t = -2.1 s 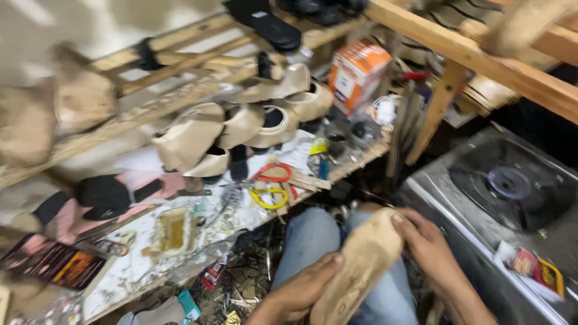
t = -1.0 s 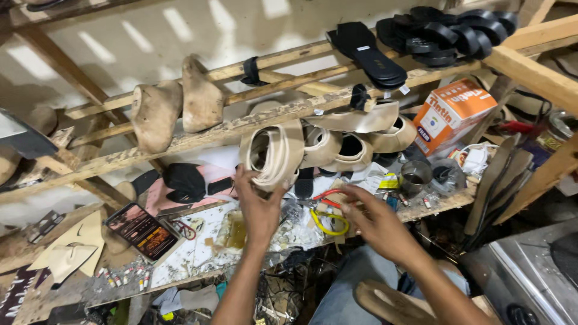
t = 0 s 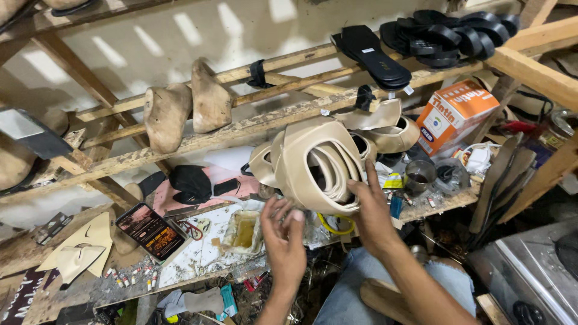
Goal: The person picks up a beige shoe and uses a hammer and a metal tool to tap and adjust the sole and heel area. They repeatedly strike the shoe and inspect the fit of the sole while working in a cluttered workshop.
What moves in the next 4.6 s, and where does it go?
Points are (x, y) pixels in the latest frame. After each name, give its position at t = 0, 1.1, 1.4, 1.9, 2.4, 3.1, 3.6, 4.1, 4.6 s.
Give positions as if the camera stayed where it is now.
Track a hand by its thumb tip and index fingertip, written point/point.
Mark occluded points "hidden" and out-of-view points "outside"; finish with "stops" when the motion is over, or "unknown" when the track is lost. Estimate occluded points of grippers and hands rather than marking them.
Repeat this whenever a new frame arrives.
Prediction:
beige shoe upper: hidden hidden hidden hidden hidden hidden hidden (540, 312) (432, 315)
large nested stack of beige shoe uppers: (321, 167) (355, 169) (353, 175) (339, 181) (325, 207) (320, 205) (369, 210) (308, 234) (286, 157)
small nested bunch of beige shoe uppers: hidden hidden (412, 171) (515, 179) (455, 174) (293, 76) (305, 79) stops
left hand: (297, 212)/(279, 196) (352, 188)/(360, 177) (341, 197)/(362, 180) (290, 190)/(315, 187) (276, 219)/(306, 207) (289, 217)/(314, 197) (410, 241)/(383, 197) (278, 217)/(299, 197) (258, 155)/(271, 143)
right hand: (349, 183)/(353, 158) (396, 217)/(422, 184) (412, 228)/(431, 214) (498, 243)/(502, 238) (468, 243)/(506, 220) (296, 102)/(294, 53) (408, 280)/(425, 250) (544, 298)/(567, 296) outside

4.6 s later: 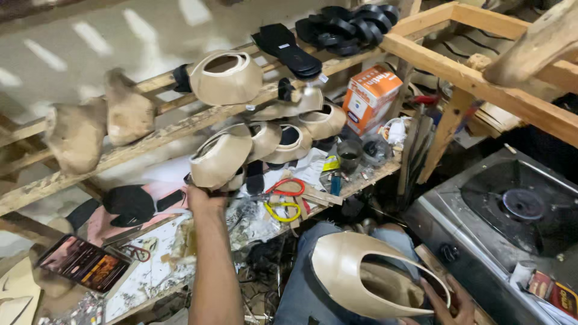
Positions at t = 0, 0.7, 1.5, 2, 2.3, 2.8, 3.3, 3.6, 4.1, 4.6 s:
wooden shoe last with insole: (393, 287) (393, 287) (389, 278) (419, 288) (419, 288) (419, 288) (375, 276) (371, 276) (383, 276) (363, 249)
beige shoe upper: (375, 275) (543, 228) (563, 217) (479, 200) (417, 277) (391, 250) (386, 284) (384, 288) (380, 286) (371, 248)
left hand: (190, 159)/(202, 145) (186, 154)/(196, 146) (339, 287)/(340, 253) (361, 241)/(345, 207) (400, 261)/(405, 230) (323, 233)/(326, 217) (334, 266)/(324, 242) (333, 269)/(330, 249) (326, 272)/(324, 257) (413, 301)/(383, 249)
right hand: (398, 307)/(420, 271) (556, 272)/outside (572, 238)/outside (489, 266)/(504, 259) (484, 296)/(502, 250) (452, 242)/(433, 244) (431, 294)/(433, 288) (444, 299)/(438, 292) (449, 307)/(437, 302) (424, 261)/(433, 251)

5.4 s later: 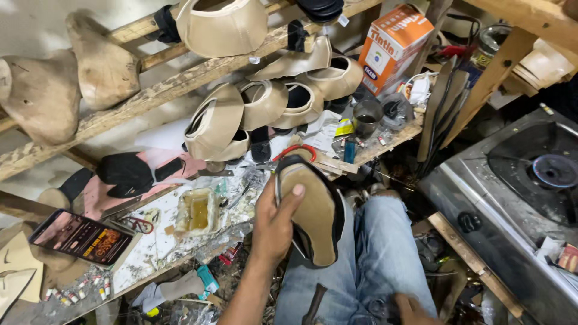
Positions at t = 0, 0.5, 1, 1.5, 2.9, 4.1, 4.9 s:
wooden shoe last with insole: (309, 212) hidden (515, 310) hidden outside outside hidden
beige shoe upper: (309, 209) (390, 227) (374, 260) (352, 222) (312, 221) (319, 220) (354, 246)
metal lasting pincers: (381, 311) (441, 268) (470, 293) (377, 225) (332, 237) (365, 194) (412, 253)
left hand: (301, 189)/(301, 170) (389, 234)/(388, 203) (418, 291)/(429, 260) (346, 221)/(354, 193) (306, 195)/(318, 181) (327, 222)/(313, 174) (379, 257)/(385, 224)
right hand: (377, 293)/(389, 287) (441, 276)/(441, 265) (488, 322)/(472, 321) (384, 248)/(378, 231) (318, 232)/(322, 214) (319, 196)/(337, 185) (424, 276)/(440, 287)

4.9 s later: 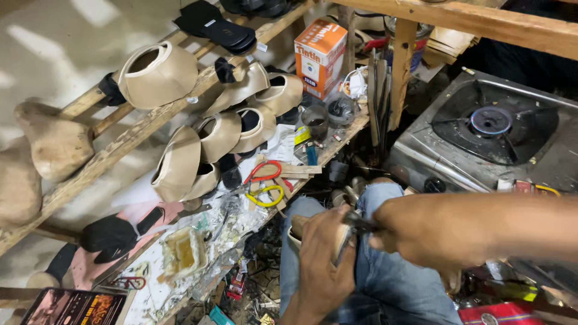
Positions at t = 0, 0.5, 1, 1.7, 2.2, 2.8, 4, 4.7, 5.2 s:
wooden shoe last with insole: (318, 235) (306, 222) (299, 226) (304, 225) (354, 209) (358, 217) (330, 230) (335, 215) (329, 169)
beige shoe upper: (322, 237) (304, 218) (299, 216) (301, 221) (353, 207) (358, 214) (332, 228) (336, 205) (329, 173)
metal lasting pincers: (363, 225) (333, 206) (318, 210) hidden hidden hidden hidden hidden hidden
hammer with black-wrapped handle: (313, 314) (313, 314) (313, 314) (313, 314) (337, 291) (374, 206) (350, 318) stops
left hand: (348, 240)/(341, 208) (310, 221)/(303, 197) (295, 212)/(288, 183) (291, 201)/(279, 184) (343, 166)/(341, 156) (362, 200)/(356, 166) (283, 210)/(270, 191) (295, 226)/(273, 202) (288, 196)/(267, 182)
right hand: (391, 244)/(410, 250) (349, 227)/(362, 224) (330, 230)/(324, 211) (345, 251)/(341, 236) (335, 301)/(323, 283) (387, 216)/(384, 199) (387, 269)/(384, 222) (397, 210)/(385, 190) (372, 131)/(358, 148)

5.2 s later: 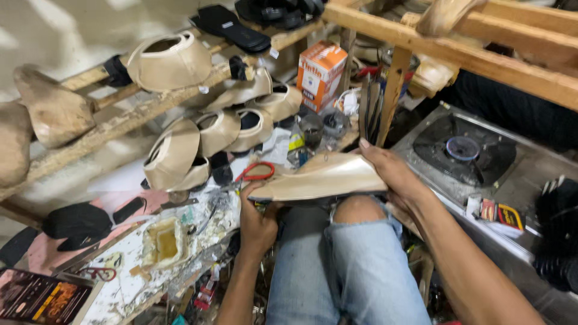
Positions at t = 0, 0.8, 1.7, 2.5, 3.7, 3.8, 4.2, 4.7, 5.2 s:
wooden shoe last with insole: (321, 176) (328, 171) (336, 218) (337, 275) (324, 239) (313, 248) (335, 241) (314, 244) (312, 239)
beige shoe upper: (321, 181) (328, 171) (327, 220) (334, 262) (324, 236) (311, 245) (335, 238) (314, 244) (312, 237)
metal lasting pincers: hidden hidden hidden hidden hidden hidden hidden outside (336, 237)
left hand: (279, 199)/(260, 183) (292, 191)/(273, 178) (296, 186)/(280, 164) (320, 262)/(324, 248) (356, 269)/(364, 258) (357, 277)/(363, 266) (326, 245)/(322, 215) (313, 237)/(301, 212) (322, 244)/(306, 214)
right hand: (363, 145)/(348, 161) (369, 143)/(353, 156) (383, 271)/(384, 225) (364, 244)/(346, 235) (351, 235)/(346, 214) (350, 245)/(345, 226) (365, 274)/(360, 243) outside (344, 247)/(350, 243)

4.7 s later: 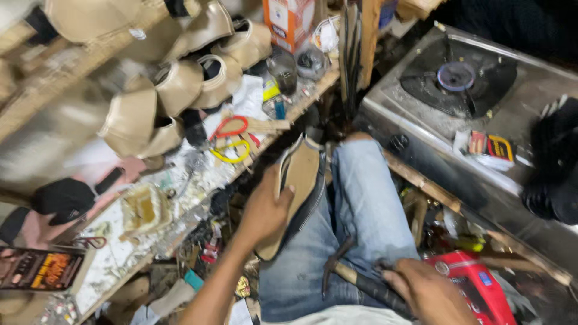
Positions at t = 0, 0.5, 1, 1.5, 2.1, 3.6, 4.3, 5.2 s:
wooden shoe last with insole: (294, 194) (292, 189) (287, 194) (296, 192) (284, 195) (301, 169) (308, 188) (261, 186)
beige shoe upper: (294, 194) (291, 188) (287, 194) (296, 192) (283, 193) (298, 165) (308, 187) (255, 178)
metal lasting pincers: (385, 269) (318, 186) (294, 180) (324, 167) (290, 206) (304, 187) (322, 249) hidden
left hand: (292, 187)/(279, 163) (303, 194)/(283, 165) (286, 189)/(270, 161) (291, 178)/(282, 171) (269, 236)/(256, 207) (284, 184)/(274, 165) (282, 216)/(281, 189) (245, 200)/(227, 157)
right hand: (392, 280)/(402, 270) (326, 194)/(332, 190) (313, 183)/(308, 175) (342, 177)/(341, 170) (295, 214)/(291, 202) (327, 200)/(326, 194) (332, 187)/(324, 149) (281, 188)/(280, 174)

